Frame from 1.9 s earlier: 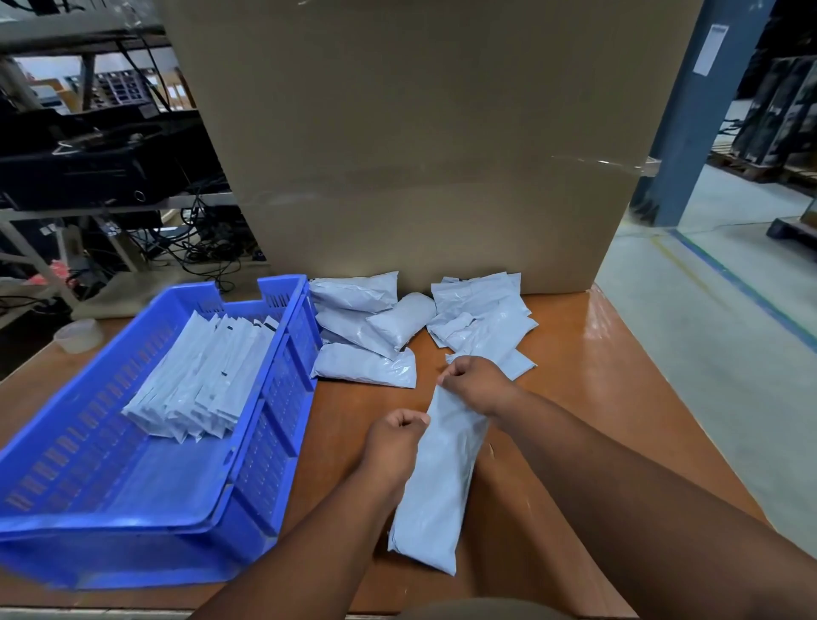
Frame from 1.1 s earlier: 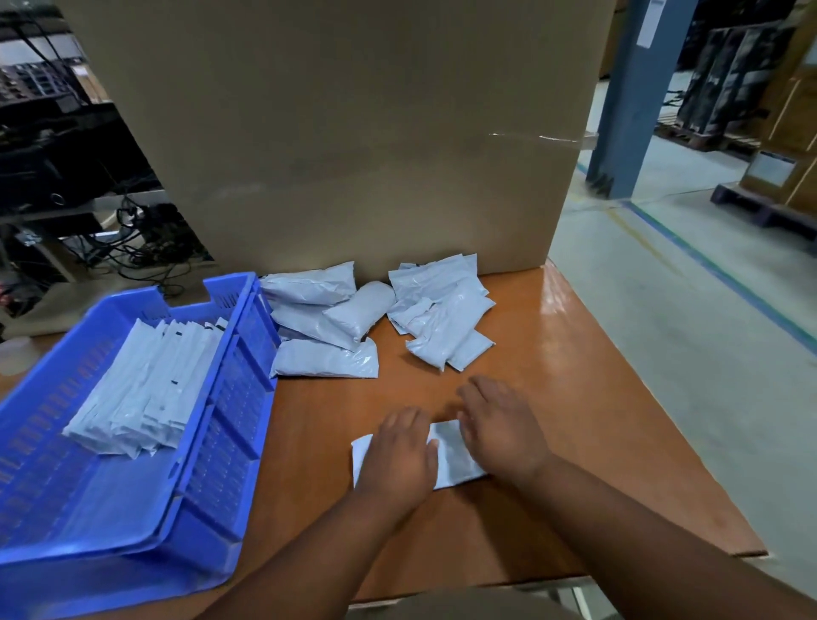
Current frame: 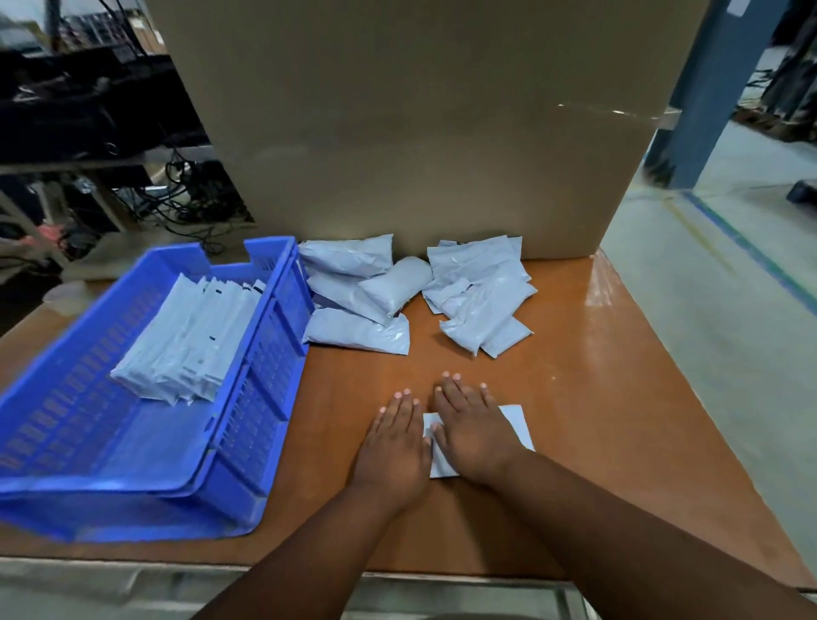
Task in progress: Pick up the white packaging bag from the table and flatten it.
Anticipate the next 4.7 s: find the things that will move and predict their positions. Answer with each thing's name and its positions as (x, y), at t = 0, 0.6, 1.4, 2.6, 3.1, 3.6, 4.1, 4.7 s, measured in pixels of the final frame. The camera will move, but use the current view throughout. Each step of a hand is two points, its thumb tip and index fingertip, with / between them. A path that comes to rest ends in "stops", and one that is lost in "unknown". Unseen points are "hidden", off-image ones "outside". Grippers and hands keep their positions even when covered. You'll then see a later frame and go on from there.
left hand: (427, 431)/(417, 396) (426, 435)/(415, 399) (444, 439)/(429, 400) (464, 488)/(450, 427) (425, 495)/(417, 434) (424, 492)/(418, 435) (430, 461)/(422, 421) (391, 447)/(374, 409)
right hand: (435, 419)/(438, 388) (431, 427)/(435, 392) (467, 432)/(473, 392) (474, 490)/(475, 427) (435, 491)/(428, 429) (434, 484)/(429, 429) (437, 462)/(435, 419) (497, 433)/(509, 390)

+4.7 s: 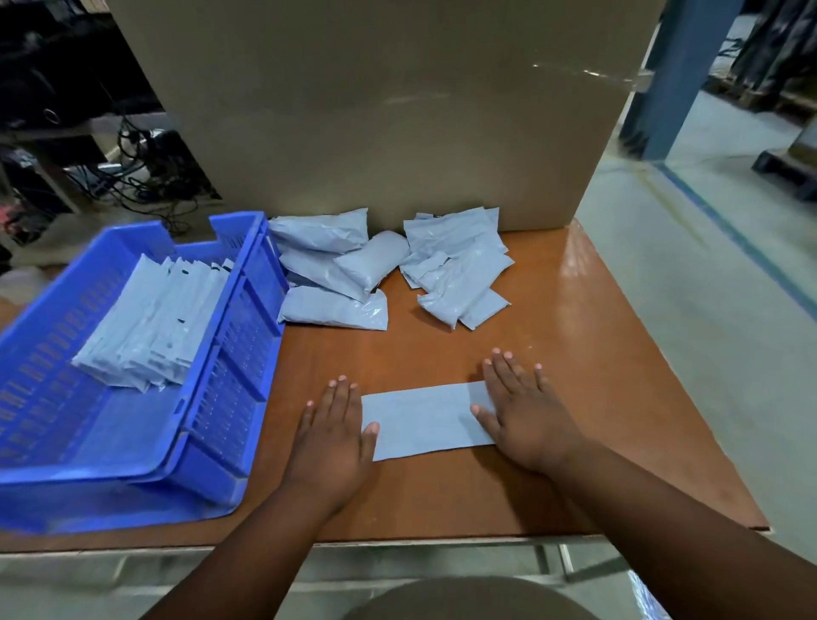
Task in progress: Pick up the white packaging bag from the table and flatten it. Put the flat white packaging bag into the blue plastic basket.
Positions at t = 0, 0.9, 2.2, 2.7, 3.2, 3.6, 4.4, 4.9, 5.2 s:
white packaging bag: (429, 419) (427, 419) (261, 268) (177, 298) (221, 313) (222, 328) hidden hidden hidden
white packaging bag: (333, 308) (333, 308) (333, 308) (333, 308) (333, 308) (333, 308) (344, 316) (389, 375) (454, 417)
left hand: (371, 421)/(354, 385) (402, 437)/(382, 391) (224, 269)/(199, 277) (137, 305)/(123, 307) (190, 316)/(193, 311) (222, 283)/(214, 285) (352, 331)/(344, 320) (398, 398)/(393, 351) (464, 440)/(460, 394)
right hand: (476, 402)/(487, 360) (461, 423)/(469, 375) (279, 202)/(282, 199) (176, 215)/(169, 223) (221, 247)/(208, 243) (231, 265)/(229, 259) (388, 332)/(381, 332) (450, 388)/(440, 389) (514, 442)/(501, 427)

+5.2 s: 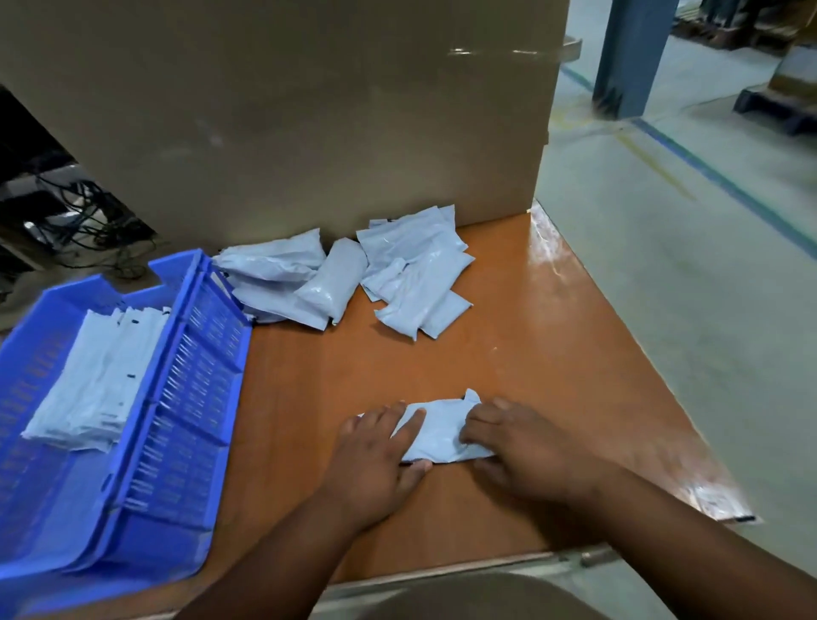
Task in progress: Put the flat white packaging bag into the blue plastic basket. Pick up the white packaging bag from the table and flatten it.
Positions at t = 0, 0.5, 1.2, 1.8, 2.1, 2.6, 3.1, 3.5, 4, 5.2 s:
white packaging bag: (428, 432) (435, 446) (438, 439) (430, 435) (427, 436) (419, 422) (417, 425) (395, 431) (442, 427) (425, 433)
left hand: (429, 462)/(422, 413) (479, 466)/(463, 410) (465, 462)/(435, 405) (457, 439)/(441, 398) (451, 437)/(433, 395) (423, 412)/(413, 397) (414, 435)/(394, 391) (364, 428)/(352, 393) (374, 437)/(365, 397) (416, 417)/(411, 386)
right hand: (479, 459)/(464, 444) (479, 454)/(466, 405) (494, 424)/(514, 378) (480, 387)/(473, 396) (474, 380)/(474, 386) (489, 371)/(481, 371) (459, 432)/(455, 400) (402, 413)/(396, 385) (378, 422)/(377, 391) (422, 416)/(423, 378)

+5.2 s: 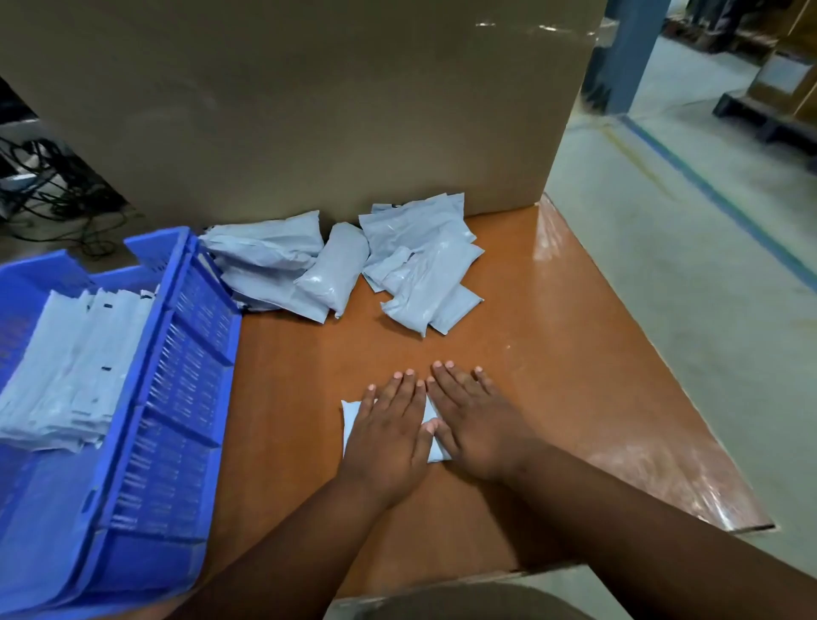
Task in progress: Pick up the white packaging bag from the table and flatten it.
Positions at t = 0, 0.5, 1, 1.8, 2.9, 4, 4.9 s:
left hand: (428, 420)/(420, 385) (436, 441)/(433, 397) (441, 474)/(430, 410) (386, 464)/(379, 415) (430, 444)/(419, 393) (436, 450)/(419, 389) (415, 443)/(393, 395)
right hand: (435, 419)/(433, 377) (451, 439)/(444, 386) (449, 474)/(446, 408) (393, 477)/(382, 413) (413, 465)/(394, 408) (428, 443)/(421, 387) (435, 425)/(435, 375)

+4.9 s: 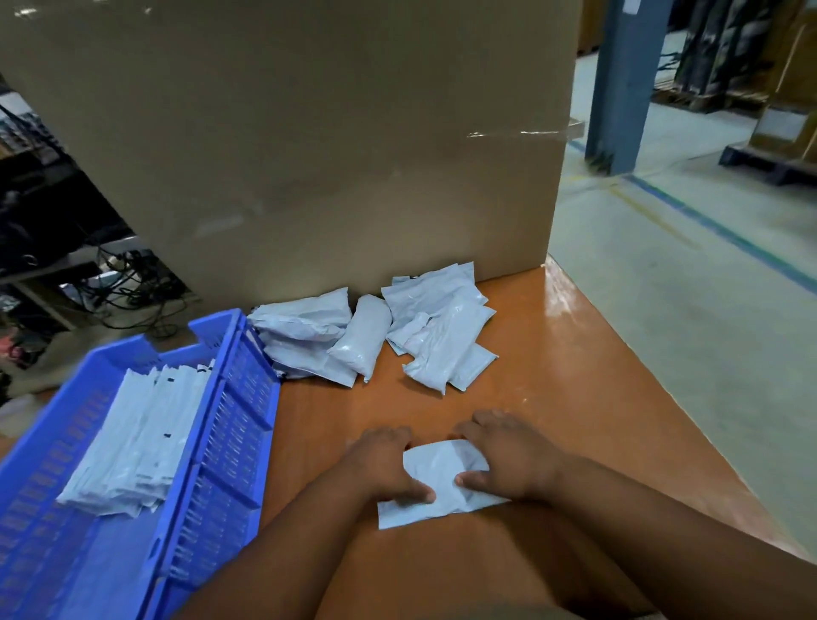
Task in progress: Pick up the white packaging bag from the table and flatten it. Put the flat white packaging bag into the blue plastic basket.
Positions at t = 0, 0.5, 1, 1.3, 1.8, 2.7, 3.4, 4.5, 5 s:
white packaging bag: (440, 483) (403, 436) (72, 455) outside outside hidden (38, 512) hidden (63, 544)
left hand: (438, 496)/(417, 450) (348, 433)/(337, 430) (33, 487)/(3, 501) outside outside outside/(14, 563) outside/(60, 567) (143, 453)/(155, 407) (373, 401)/(377, 369)
right hand: (455, 477)/(454, 429) (442, 375)/(440, 378) (156, 349)/(153, 349) (54, 437)/(48, 443) (54, 491)/(44, 492) (58, 510)/(52, 505) (123, 447)/(124, 444) (172, 427)/(186, 390) (410, 413)/(415, 368)

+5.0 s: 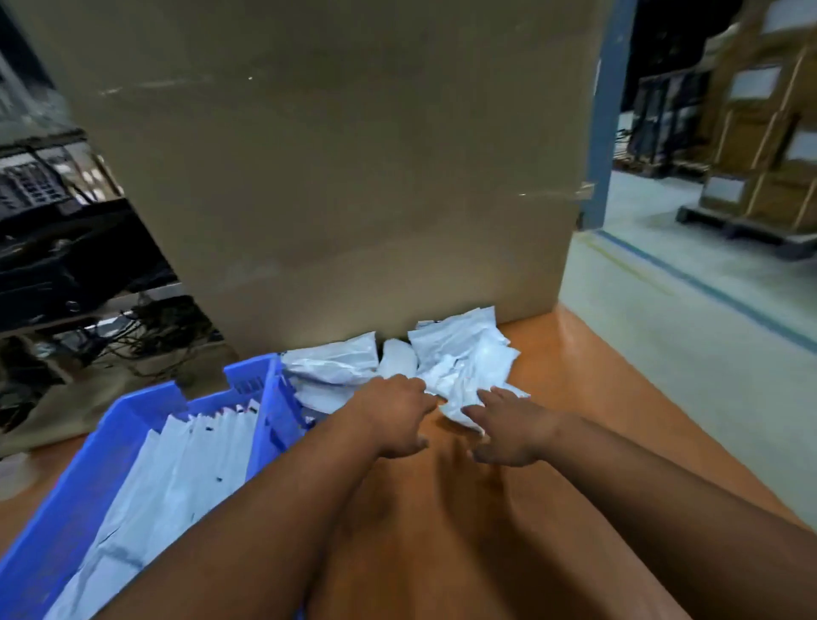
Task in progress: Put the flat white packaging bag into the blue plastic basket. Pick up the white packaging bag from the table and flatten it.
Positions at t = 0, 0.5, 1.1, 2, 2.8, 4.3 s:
white packaging bag: (483, 377) (492, 374) (499, 443) (499, 508) (498, 523) (506, 521)
left hand: (433, 440)/(431, 408) (502, 419)/(471, 387) (474, 514)/(458, 461) (492, 548)/(459, 491) (512, 516)/(492, 477) (472, 515)/(454, 478)
right hand: (467, 451)/(463, 406) (515, 457)/(505, 421) (558, 442)/(550, 410) (488, 521)/(475, 481) (511, 493)/(498, 469) (480, 509)/(475, 476)

